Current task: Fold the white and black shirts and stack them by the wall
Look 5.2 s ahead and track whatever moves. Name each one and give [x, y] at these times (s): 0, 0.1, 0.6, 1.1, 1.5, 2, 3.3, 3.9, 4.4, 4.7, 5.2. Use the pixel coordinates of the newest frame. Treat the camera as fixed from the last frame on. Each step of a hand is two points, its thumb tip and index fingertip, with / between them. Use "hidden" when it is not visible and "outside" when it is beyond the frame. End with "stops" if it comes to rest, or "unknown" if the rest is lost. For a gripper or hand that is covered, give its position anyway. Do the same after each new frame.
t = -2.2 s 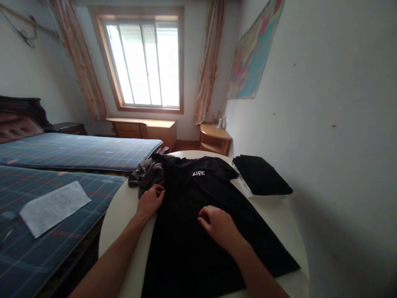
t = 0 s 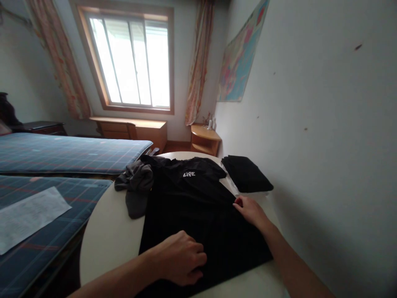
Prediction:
black T-shirt with white lettering: [195, 219] [195, 219] [194, 218] [194, 217] [194, 219] [194, 220] [192, 221] [192, 220] [193, 221] [191, 228] [191, 227]
left hand: [199, 281]/[195, 268] [199, 283]/[195, 270] [203, 282]/[200, 280] [208, 297]/[226, 266] [191, 278]/[209, 253] [193, 270]/[206, 250] outside/[216, 287] [174, 289]/[196, 248] [187, 247]/[198, 221] [171, 285]/[191, 246] [192, 197]/[193, 186]
right hand: [235, 204]/[235, 205] [235, 204]/[235, 205] [240, 203]/[242, 207] [233, 202]/[233, 200] [239, 204]/[238, 205] [232, 199]/[233, 199] [223, 242]/[217, 226] [221, 251]/[210, 222] [217, 247]/[207, 218] [217, 294]/[202, 245] [197, 199]/[196, 187]

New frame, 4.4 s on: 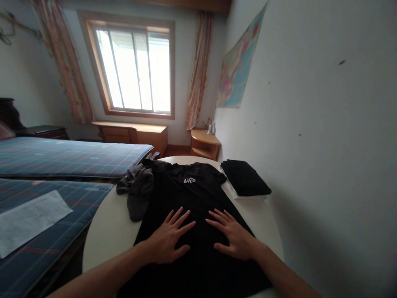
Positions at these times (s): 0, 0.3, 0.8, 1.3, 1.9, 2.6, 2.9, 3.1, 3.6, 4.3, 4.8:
left hand: [186, 249]/[197, 223] [171, 286]/[190, 248] [191, 200]/[192, 189] [195, 202]/[193, 189] unknown
right hand: [215, 249]/[205, 221] [214, 294]/[201, 246] [197, 202]/[196, 191] [220, 187]/[223, 185] [226, 182]/[221, 174] unknown

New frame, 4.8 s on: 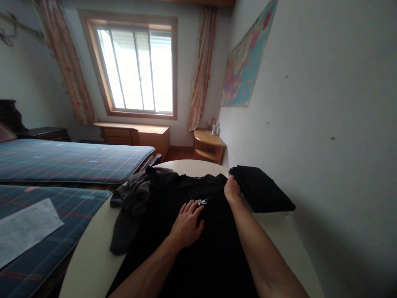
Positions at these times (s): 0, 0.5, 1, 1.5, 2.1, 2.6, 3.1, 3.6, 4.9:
black T-shirt with white lettering: [194, 243] [193, 240] [194, 246] [196, 250] [196, 252] [196, 251] [196, 253] [197, 254] [195, 248]
right hand: [229, 181]/[229, 180] [206, 183]/[210, 179] [221, 201]/[219, 192] [243, 212]/[240, 209] [242, 211]/[238, 204] [241, 220]/[244, 222] [245, 219]/[245, 222] [233, 225]/[230, 213] [206, 200]/[211, 193]

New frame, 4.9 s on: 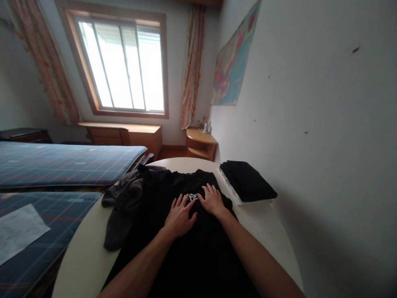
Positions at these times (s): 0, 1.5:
black T-shirt with white lettering: [189, 239] [185, 229]
right hand: [199, 194]/[203, 187] [198, 176]/[204, 171]

